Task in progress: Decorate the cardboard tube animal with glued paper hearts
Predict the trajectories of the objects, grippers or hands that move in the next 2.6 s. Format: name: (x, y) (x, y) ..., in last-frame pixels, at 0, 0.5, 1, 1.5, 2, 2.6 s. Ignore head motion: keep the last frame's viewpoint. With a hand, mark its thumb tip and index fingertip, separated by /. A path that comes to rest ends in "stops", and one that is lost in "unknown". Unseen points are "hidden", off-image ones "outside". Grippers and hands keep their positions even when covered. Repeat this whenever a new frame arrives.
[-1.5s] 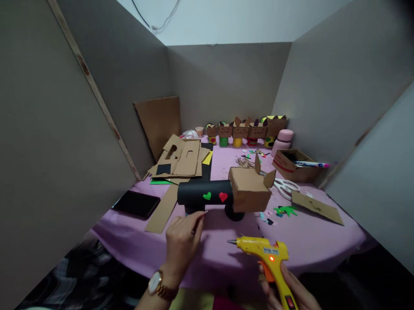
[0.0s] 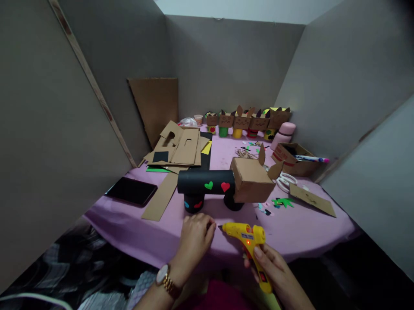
yellow hot glue gun: (248, 239) (247, 239) (248, 239) (246, 237) (241, 229) (246, 228)
right hand: (252, 247)/(244, 254) (252, 248)/(246, 257) (251, 247)/(247, 258) (250, 244)/(249, 260) (247, 237)/(248, 252) (253, 235)/(248, 248)

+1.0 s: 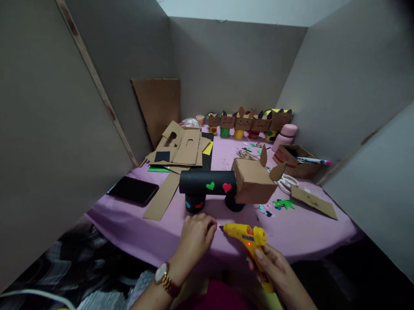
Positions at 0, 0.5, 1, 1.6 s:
yellow hot glue gun: (249, 239) (247, 237) (243, 230) (247, 229)
right hand: (253, 248)/(248, 259) (251, 245)/(251, 261) (249, 238)/(249, 253) (254, 236)/(249, 249)

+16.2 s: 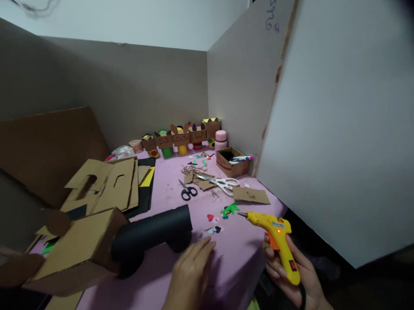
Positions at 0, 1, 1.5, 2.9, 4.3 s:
yellow hot glue gun: (276, 231) (260, 236) (251, 239) (234, 250) (232, 250)
red paper heart: (210, 217) (211, 243) (211, 262) (211, 258) (210, 256)
left hand: (201, 259)/(214, 244) (213, 230)/(222, 224) (206, 268)/(213, 265) (205, 261)/(211, 252) (196, 262)/(210, 259)

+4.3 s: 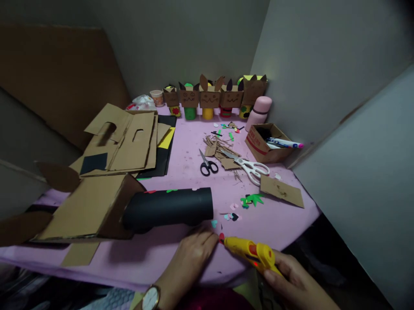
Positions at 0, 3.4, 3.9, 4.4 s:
red paper heart: (221, 238) (199, 208) (196, 206) (194, 206)
left hand: (207, 242)/(221, 242) (189, 214)/(196, 203) (193, 207)/(194, 186) (190, 204)/(190, 183)

